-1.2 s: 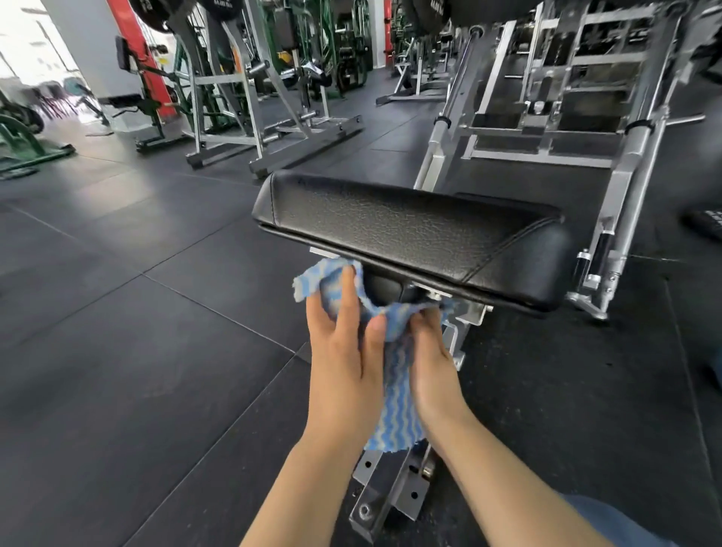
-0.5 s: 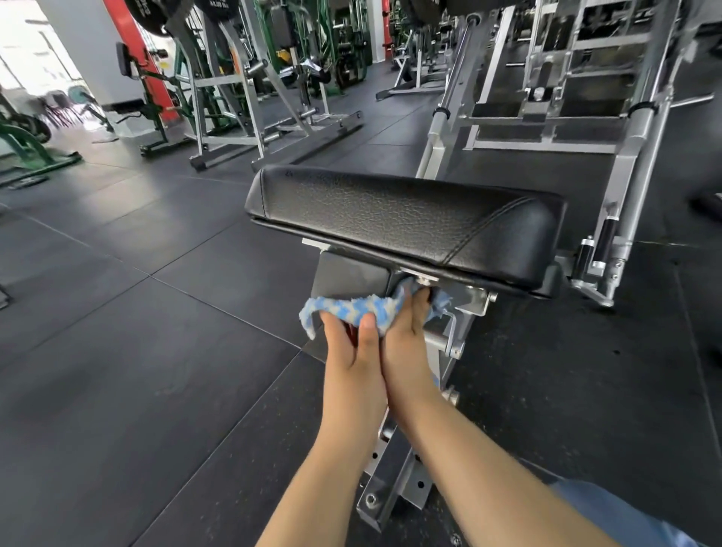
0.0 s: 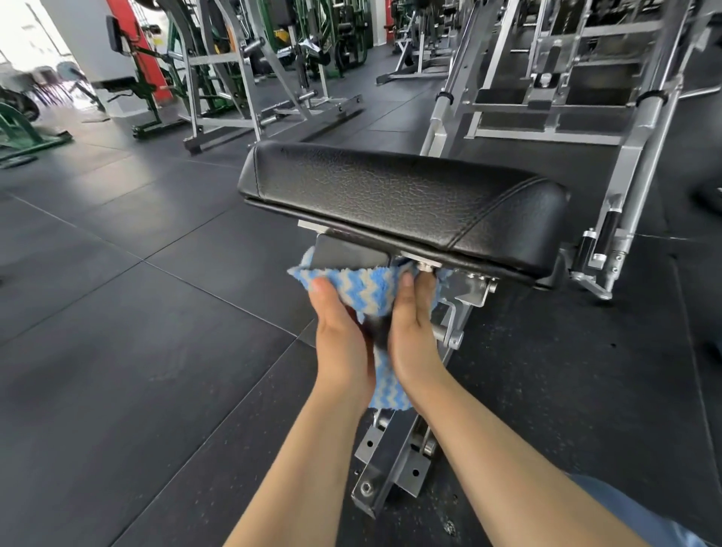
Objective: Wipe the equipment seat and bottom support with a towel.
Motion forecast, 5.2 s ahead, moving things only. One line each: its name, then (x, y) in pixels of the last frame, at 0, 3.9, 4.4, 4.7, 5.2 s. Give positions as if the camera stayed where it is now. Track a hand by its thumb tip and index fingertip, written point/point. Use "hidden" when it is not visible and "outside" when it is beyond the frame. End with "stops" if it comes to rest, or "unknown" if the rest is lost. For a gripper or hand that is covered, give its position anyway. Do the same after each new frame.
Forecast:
blue and white zigzag towel: (372, 299) hidden (386, 328) (389, 319) (389, 328)

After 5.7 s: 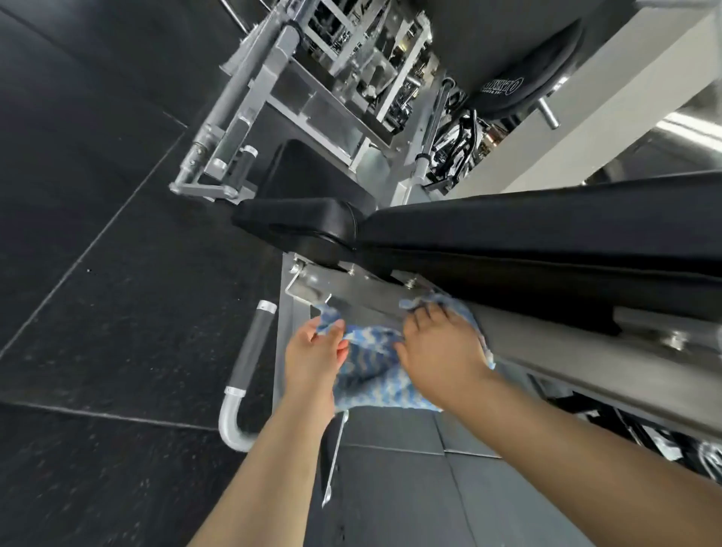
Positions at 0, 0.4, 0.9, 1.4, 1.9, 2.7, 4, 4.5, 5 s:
blue and white zigzag towel: (381, 359) (358, 349) (346, 352) (374, 376) (426, 365) (420, 352) (401, 355) (435, 362) (414, 378)
left hand: (340, 322)/(335, 316) (329, 303)/(330, 292) (323, 333)/(315, 311) (337, 325)/(340, 333) (432, 348)/(413, 302) (397, 351)/(411, 298) (378, 369)/(380, 328) (430, 358)/(419, 308) (401, 328)/(406, 342)
right hand: (405, 377)/(426, 346) (379, 323)/(376, 296) (366, 315)/(366, 278) (412, 403)/(406, 376) (454, 367)/(463, 355) (448, 378)/(443, 359) (391, 386)/(379, 358) (435, 363)/(446, 363) (445, 356)/(450, 367)

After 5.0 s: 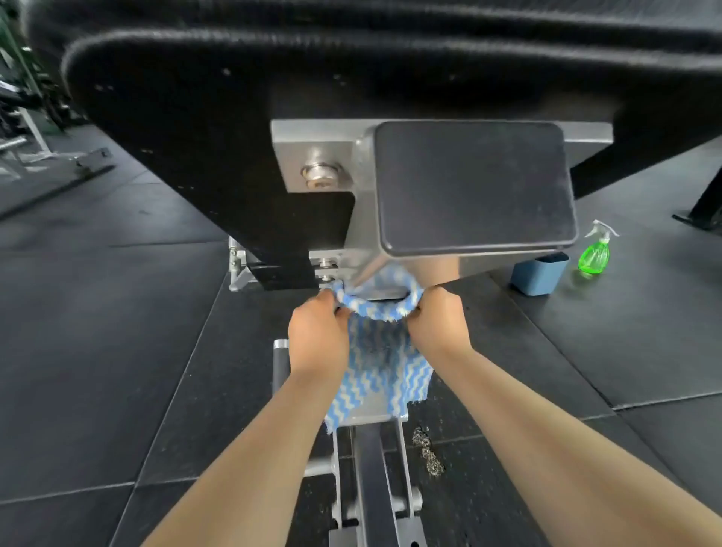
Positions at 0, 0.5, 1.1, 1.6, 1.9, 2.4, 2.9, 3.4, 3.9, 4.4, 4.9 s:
blue and white zigzag towel: (378, 350) (435, 324) (425, 380) (345, 346) (347, 354) (348, 367) (352, 378) (378, 401) (372, 393) (376, 378) (356, 406)
left hand: (335, 308)/(334, 320) (417, 339)/(408, 320) (404, 419)/(410, 411) (304, 346)/(301, 317) (317, 336)/(343, 326) (312, 378)/(328, 377) (326, 379)/(340, 357) (345, 381)/(361, 377) (341, 367)/(356, 376) (348, 368)/(357, 377) (346, 394)/(362, 387)
right hand: (424, 309)/(423, 319) (423, 319)/(436, 301) (432, 370)/(428, 376) (341, 374)/(360, 338) (322, 361)/(348, 328) (364, 373)/(343, 343) (386, 410)/(372, 395) (389, 403)/(381, 384) (390, 359)/(373, 364) (393, 365)/(374, 359) (372, 392)/(361, 372)

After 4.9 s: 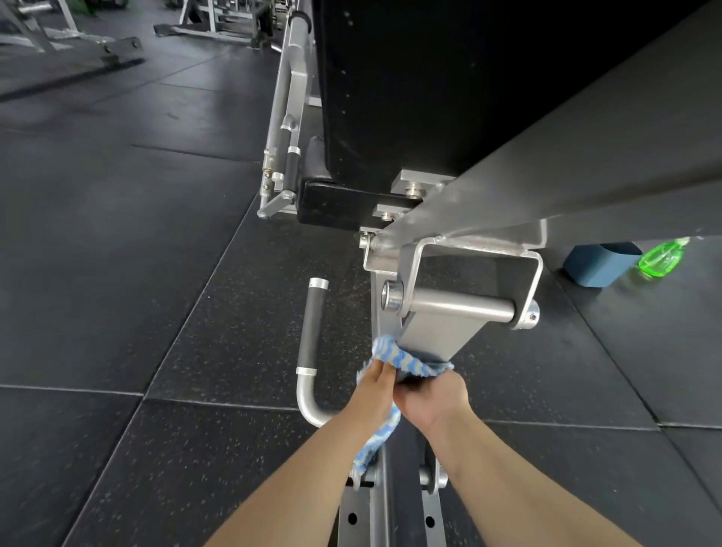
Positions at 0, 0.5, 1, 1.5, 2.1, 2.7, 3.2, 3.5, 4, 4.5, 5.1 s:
blue and white zigzag towel: (400, 370) (401, 377) (379, 394) (401, 417) (390, 432) outside (401, 456) (409, 452) (404, 515) (407, 469) (395, 488)
left hand: (393, 355)/(411, 350) (389, 373)/(399, 364) (378, 439)/(385, 444) (356, 382)/(353, 397) (372, 457)/(383, 406) outside (383, 471)/(373, 402) (409, 493)/(397, 422) outside/(410, 492) (401, 448)/(396, 394) (401, 531)/(404, 455)
right hand: (421, 358)/(409, 334) (415, 359)/(406, 339) (378, 408)/(360, 409) (456, 398)/(455, 412) (398, 428)/(410, 415) outside (436, 425)/(449, 401) (402, 460)/(400, 416) outside/(408, 484) (404, 419)/(403, 428) (400, 481)/(391, 433)

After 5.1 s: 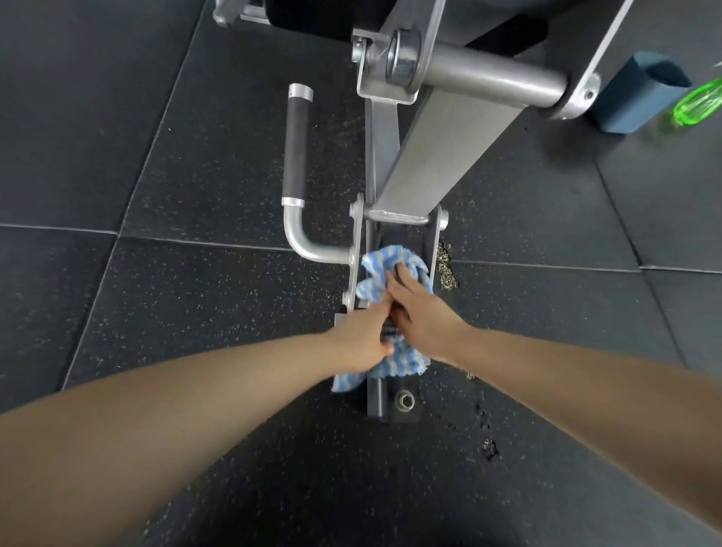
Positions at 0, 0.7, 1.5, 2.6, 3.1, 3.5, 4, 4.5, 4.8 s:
blue and white zigzag towel: (389, 310) (405, 434) (401, 297) (398, 408) (407, 370) (376, 291) (385, 374) (357, 288) (332, 236)
left hand: (394, 342)/(399, 283) (387, 421)/(392, 408) (378, 321)/(389, 300) (367, 420)/(370, 408) (383, 346)/(381, 337) (324, 290)/(326, 257) (338, 320)/(345, 306) (321, 301)/(332, 297) (296, 233)/(306, 230)
right hand: (394, 304)/(387, 264) (430, 431)/(416, 409) (391, 314)/(382, 275) (450, 431)/(392, 409) (448, 332)/(421, 309) (370, 312)/(360, 295) (414, 395)/(391, 374) (359, 267)/(343, 258) (336, 186)/(326, 177)

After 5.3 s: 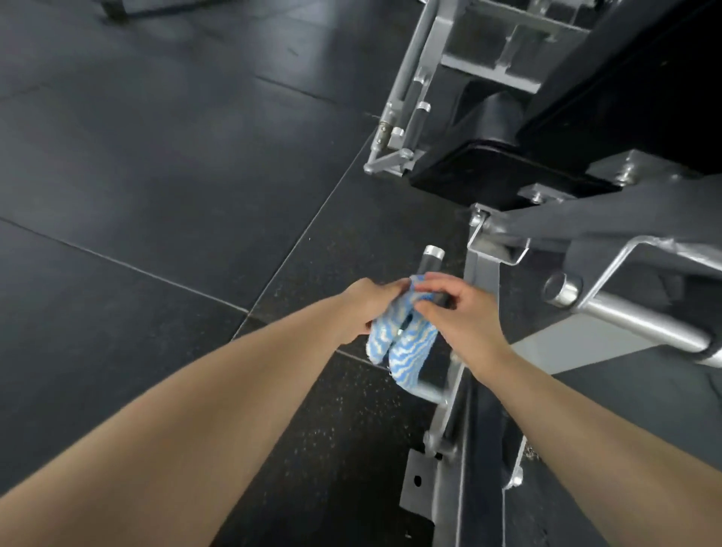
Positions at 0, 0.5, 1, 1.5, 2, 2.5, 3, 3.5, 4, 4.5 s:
blue and white zigzag towel: (404, 329) (409, 315) (408, 311) (426, 293) (413, 311) (411, 319) (415, 311) (401, 375) (400, 363) (410, 383)
left hand: (409, 280)/(401, 299) (421, 262)/(423, 262) (428, 274)/(420, 269) (448, 231)/(448, 248) (433, 299)/(428, 291) (447, 261)/(441, 254) (432, 279)/(434, 271) (399, 366)/(405, 372) (421, 347)/(409, 337) (414, 378)/(409, 376)
right hand: (411, 303)/(411, 286) (431, 297)/(416, 293) (450, 264)/(469, 251) (435, 274)/(438, 274) (430, 303)/(420, 303) (445, 252)/(434, 255) (427, 285)/(435, 285) (404, 375)/(405, 361) (401, 366)/(404, 368) (422, 392)/(422, 369)

